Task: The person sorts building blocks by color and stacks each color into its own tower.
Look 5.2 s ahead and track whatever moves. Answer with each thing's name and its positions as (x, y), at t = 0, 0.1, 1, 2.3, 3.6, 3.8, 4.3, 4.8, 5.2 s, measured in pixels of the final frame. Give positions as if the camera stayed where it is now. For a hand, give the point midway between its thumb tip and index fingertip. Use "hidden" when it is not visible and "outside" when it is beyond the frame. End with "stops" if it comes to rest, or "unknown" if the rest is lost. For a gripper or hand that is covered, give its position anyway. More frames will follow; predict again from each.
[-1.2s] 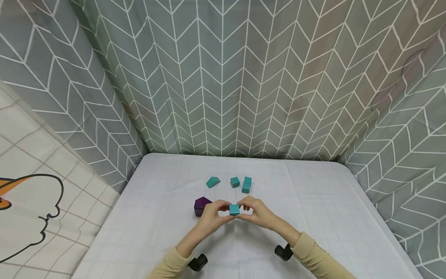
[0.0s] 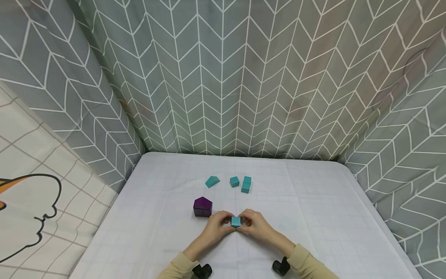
teal cube block: (234, 181) (234, 181) (234, 181) (235, 182) (241, 161) (243, 163) (248, 191) (246, 218) (245, 222)
right hand: (235, 227) (235, 227) (237, 215) (232, 183) (238, 164) (241, 166) (245, 194) (243, 223) (241, 227)

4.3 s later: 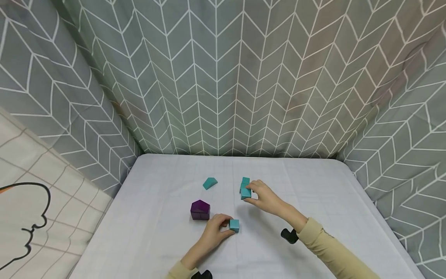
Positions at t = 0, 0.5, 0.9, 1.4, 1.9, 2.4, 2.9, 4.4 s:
teal cube block: (246, 193) (245, 221) (244, 225) stops
right hand: (243, 196) (242, 226) (240, 230) (239, 230) (238, 230) (240, 188) (243, 188) (242, 194)

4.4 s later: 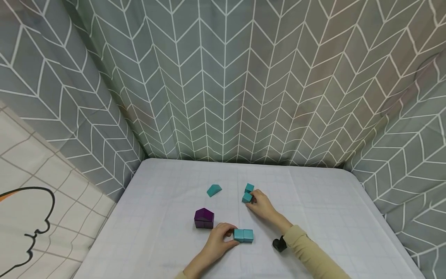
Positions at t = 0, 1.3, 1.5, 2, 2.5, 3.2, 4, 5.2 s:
teal cube block: (247, 198) (249, 179) (248, 189) (244, 217) (241, 230) stops
right hand: (247, 202) (248, 185) (247, 194) (243, 222) (239, 236) (239, 238) (239, 238) (238, 201)

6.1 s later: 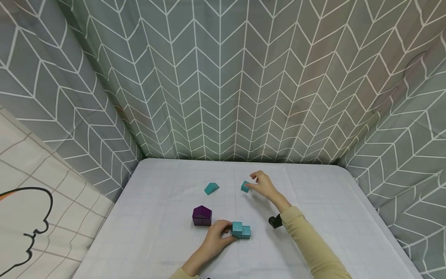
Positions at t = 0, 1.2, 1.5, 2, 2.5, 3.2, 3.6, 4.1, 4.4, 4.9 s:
teal cube block: (245, 187) (246, 186) (248, 185) (249, 182) (251, 186) (251, 212) (249, 224) stops
right hand: (247, 182) (246, 189) (248, 189) (250, 185) (250, 190) (250, 218) (248, 229) (246, 232) stops

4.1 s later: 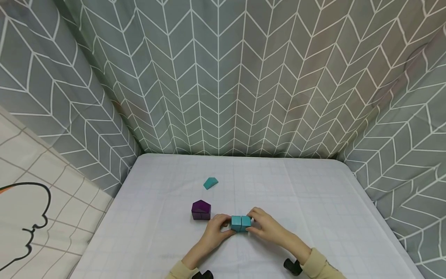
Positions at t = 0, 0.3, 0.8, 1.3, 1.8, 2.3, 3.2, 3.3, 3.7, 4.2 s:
right hand: (245, 227) (245, 226) (245, 227) (245, 227) (245, 227) (245, 184) (213, 175) (212, 178) (210, 185) (211, 185)

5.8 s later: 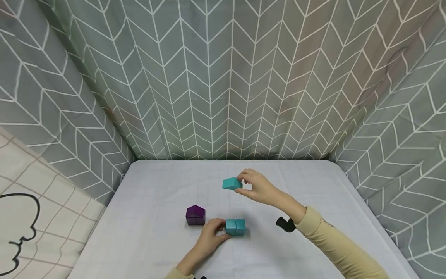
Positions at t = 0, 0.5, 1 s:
teal triangular block: (232, 184) (232, 214) (234, 222)
right hand: (234, 189) (234, 220) (235, 227)

